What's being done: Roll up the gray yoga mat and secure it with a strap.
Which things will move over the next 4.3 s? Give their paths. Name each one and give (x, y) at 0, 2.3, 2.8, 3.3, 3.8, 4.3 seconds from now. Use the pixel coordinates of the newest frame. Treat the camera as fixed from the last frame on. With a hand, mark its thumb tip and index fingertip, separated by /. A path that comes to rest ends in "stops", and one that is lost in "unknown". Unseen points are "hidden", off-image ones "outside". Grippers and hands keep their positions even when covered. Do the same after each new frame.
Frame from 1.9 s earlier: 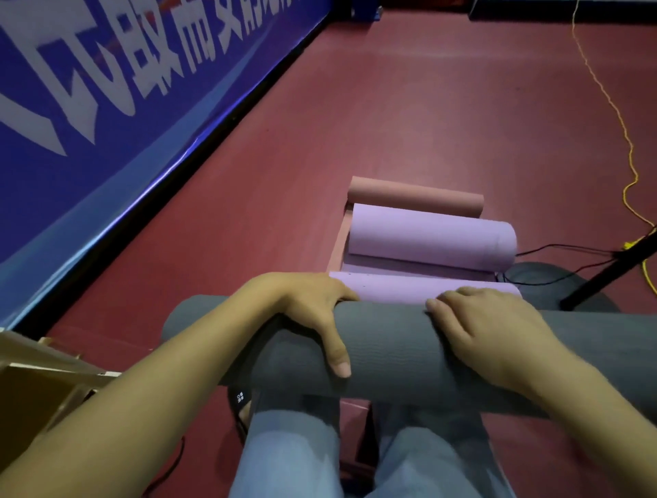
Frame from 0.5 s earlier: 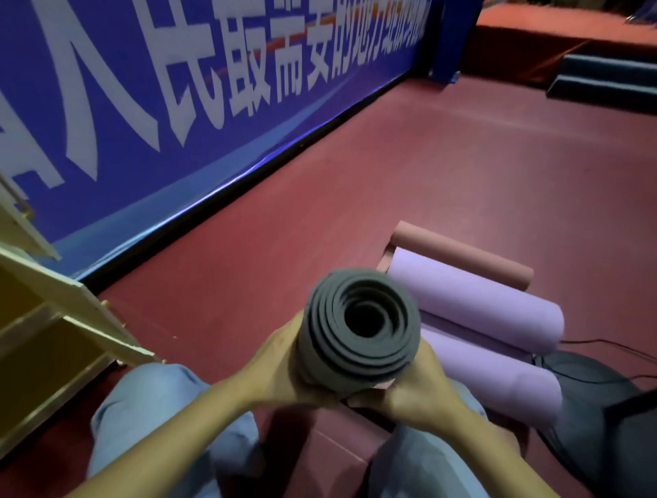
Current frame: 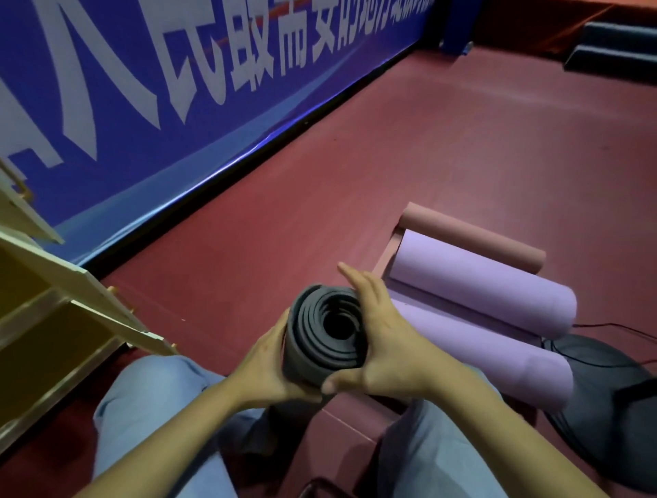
gray yoga mat: (320, 361) hidden hidden (213, 294) (237, 360) (258, 361)
black cord strap: hidden (163, 397) (181, 371) (203, 340) (192, 319) (238, 329)

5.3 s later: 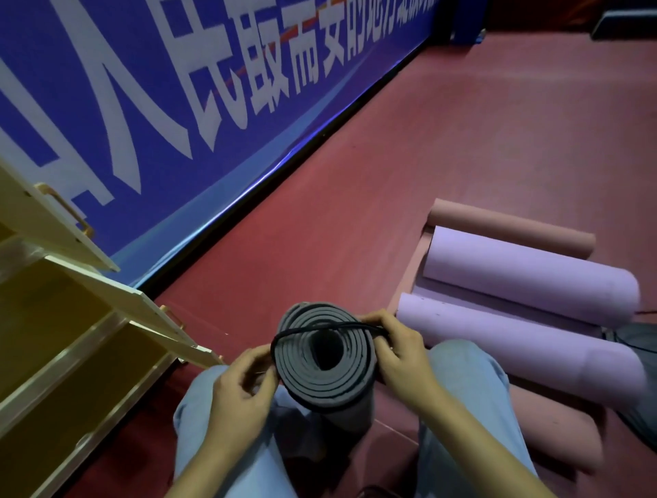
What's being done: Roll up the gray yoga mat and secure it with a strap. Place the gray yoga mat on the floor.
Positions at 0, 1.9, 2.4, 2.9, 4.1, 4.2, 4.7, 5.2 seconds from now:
gray yoga mat: (331, 380) (358, 356) (353, 323) (346, 279) (216, 440) (184, 457) outside (226, 420)
black cord strap: (326, 329) (317, 394) (343, 358) (379, 309) hidden hidden outside (164, 484)
left hand: (279, 368)/(282, 348) (312, 367)/(309, 380) unknown
right hand: (378, 339)/(357, 326) (381, 362)/(400, 355) unknown

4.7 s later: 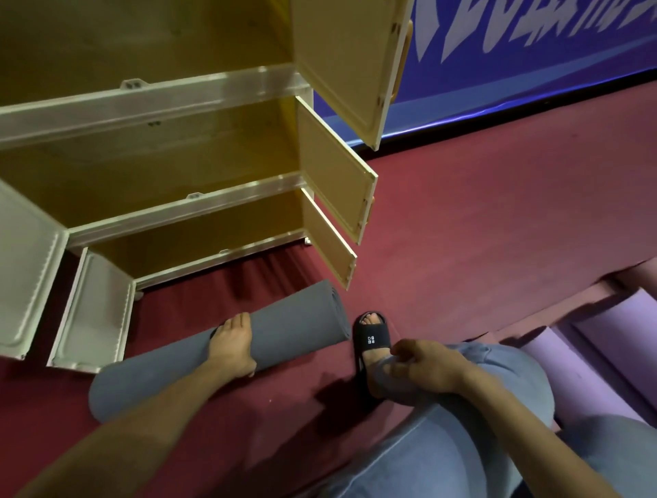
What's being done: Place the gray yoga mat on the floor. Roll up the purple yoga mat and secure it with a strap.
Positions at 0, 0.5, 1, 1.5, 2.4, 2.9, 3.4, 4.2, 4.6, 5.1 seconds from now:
gray yoga mat: (226, 351) (339, 328) stops
black cord strap: (217, 331) (270, 324) (270, 324) hidden hidden hidden hidden hidden hidden hidden
purple yoga mat: (595, 370) (595, 370) (595, 370) (595, 370) outside outside outside outside outside outside
left hand: (254, 375)/(244, 322) (310, 340)/(314, 333) (646, 361)/(634, 354) (570, 412)/(562, 398) (613, 396)/(575, 381) (614, 434)/(583, 412) (583, 426)/(603, 406) (629, 360)/outside (578, 443)/(609, 444) (624, 486)/(568, 454)
right hand: (388, 363)/(392, 353) (419, 301)/(414, 299) (611, 370)/(595, 366) (654, 446)/(646, 453) (643, 403)/(635, 411) (647, 418)/(645, 425) outside outside outside outside

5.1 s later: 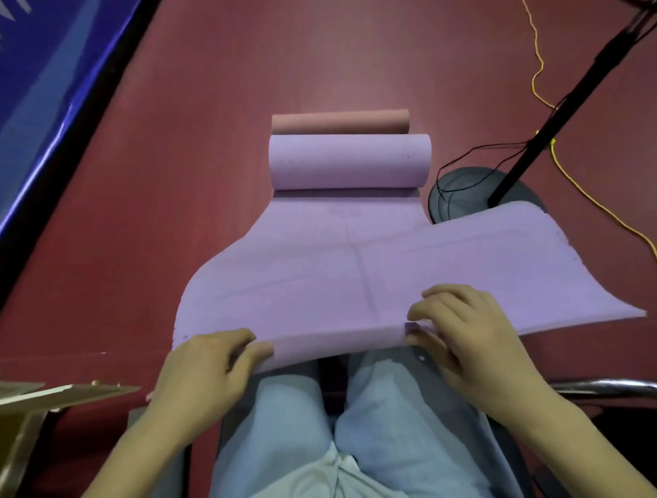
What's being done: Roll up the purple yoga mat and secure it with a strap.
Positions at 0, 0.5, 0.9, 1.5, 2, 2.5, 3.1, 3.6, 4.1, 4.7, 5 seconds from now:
purple yoga mat: (354, 252) (350, 251) (352, 240) (348, 231) (358, 220) (356, 224) (357, 228) (358, 225) (351, 221) (346, 224) (353, 219)
left hand: (265, 341)/(246, 357) (299, 382)/(274, 365) (281, 354)/(271, 345) (267, 333)/(255, 337) (279, 326)/(276, 329) (283, 312)/(278, 309) (283, 273)/(264, 301) (287, 291)/(284, 319) (285, 298)/(282, 311) (315, 310)/(287, 306) (307, 282)/(282, 289)
right hand: (417, 330)/(413, 320) (428, 362)/(408, 327) (416, 331)/(404, 318) (395, 311)/(404, 322) (397, 327)/(403, 315) (398, 287)/(403, 289) (388, 277)/(406, 283) (395, 289)/(404, 288) (389, 292)/(399, 295) (392, 279)/(407, 291) (379, 278)/(399, 271)

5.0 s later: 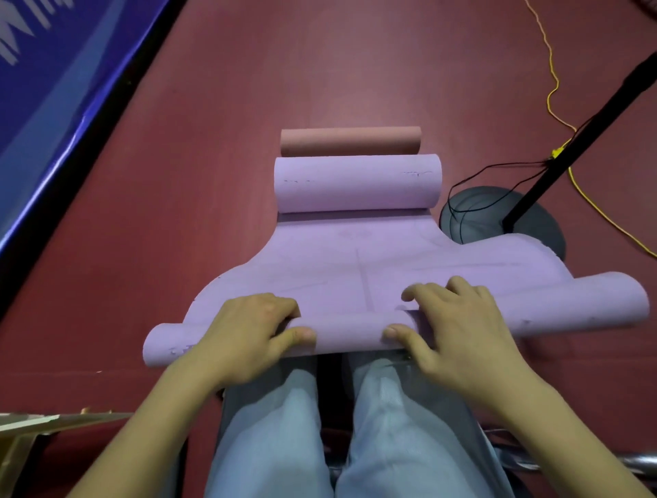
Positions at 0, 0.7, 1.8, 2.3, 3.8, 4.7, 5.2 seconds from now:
purple yoga mat: (363, 269) (366, 266) (369, 308) (367, 305) (358, 278) (366, 311) (365, 304)
left hand: (310, 327)/(283, 329) (285, 357)/(289, 324) (288, 398)/(303, 373) (275, 418)/(295, 375) (335, 386)/(307, 324) (294, 418)/(308, 365) (308, 413)/(307, 349)
right hand: (390, 325)/(413, 315) (391, 298)/(411, 310) (392, 423)/(413, 371) (368, 428)/(394, 371) (393, 359)/(379, 330) (397, 417)/(382, 374) (391, 404)/(376, 356)

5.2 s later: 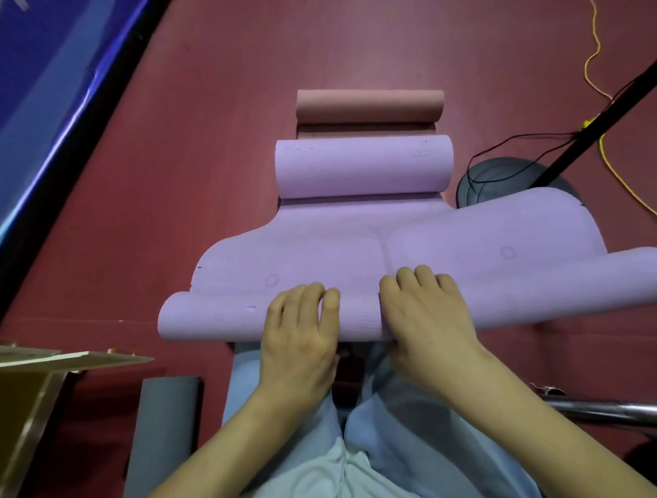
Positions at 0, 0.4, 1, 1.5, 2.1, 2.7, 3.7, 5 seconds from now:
purple yoga mat: (382, 255) (378, 242) (378, 235) (386, 279) (384, 268) (384, 253) (390, 229) (385, 256)
left hand: (322, 355)/(324, 296) (327, 336)/(326, 285) (317, 299)/(332, 269) (304, 405)/(325, 360) (318, 359)/(331, 308) (329, 329)/(342, 283) (329, 326)/(334, 284) (350, 340)/(346, 302)
right hand: (402, 348)/(391, 303) (404, 319)/(391, 288) (400, 322)/(390, 281) (419, 379)/(401, 351) (380, 337)/(365, 303) (406, 332)/(388, 290) (379, 293)/(368, 263) (412, 345)/(392, 308)

